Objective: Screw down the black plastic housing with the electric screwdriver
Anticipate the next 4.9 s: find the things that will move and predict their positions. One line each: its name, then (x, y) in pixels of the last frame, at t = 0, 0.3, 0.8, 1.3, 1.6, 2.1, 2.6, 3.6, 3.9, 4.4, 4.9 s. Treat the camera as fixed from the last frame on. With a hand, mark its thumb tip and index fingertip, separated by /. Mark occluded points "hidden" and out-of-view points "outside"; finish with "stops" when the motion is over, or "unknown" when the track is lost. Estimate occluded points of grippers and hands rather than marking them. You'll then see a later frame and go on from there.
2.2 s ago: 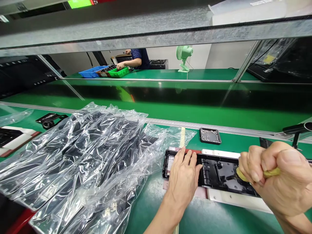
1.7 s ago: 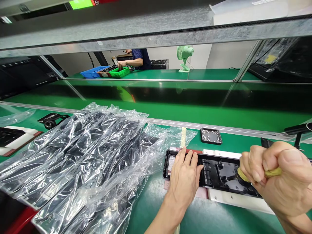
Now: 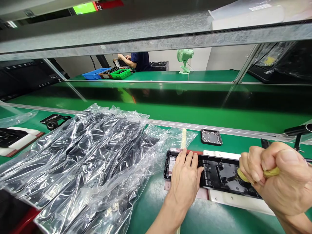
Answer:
right hand: (277, 145)/(271, 170) (274, 144)/(271, 171) (273, 145)/(272, 172) (273, 146)/(271, 173) (271, 147)/(272, 174) (275, 149)/(271, 174) (274, 151)/(273, 176) (273, 150)/(273, 176) (273, 149)/(272, 175) (269, 150)/(272, 176) (272, 151)/(271, 176)

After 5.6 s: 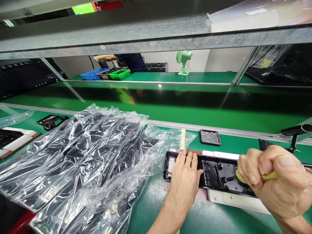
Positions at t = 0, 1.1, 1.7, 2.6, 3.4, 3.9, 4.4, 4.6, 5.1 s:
yellow-handled corded electric tool: (249, 175) (248, 175) (248, 174) (248, 174) (253, 177) (253, 174) (252, 175) (254, 174) (253, 162)
right hand: (267, 151)/(269, 175) (265, 149)/(269, 173) (269, 146)/(267, 171) (272, 147)/(267, 171) (276, 155)/(278, 180) (266, 149)/(275, 175) (273, 154)/(279, 181) (275, 148)/(283, 177) (273, 133)/(276, 160)

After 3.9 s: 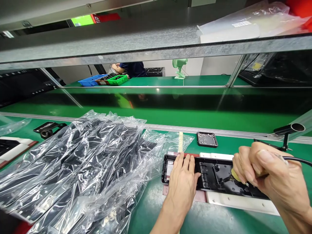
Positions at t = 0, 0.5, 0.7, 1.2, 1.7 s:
yellow-handled corded electric tool: (245, 173) (244, 174) (245, 174) (244, 161) (242, 159)
right hand: (255, 149)/(264, 173) (261, 154)/(268, 179) (262, 148)/(271, 175) (259, 134)/(264, 159) (259, 133)/(261, 158)

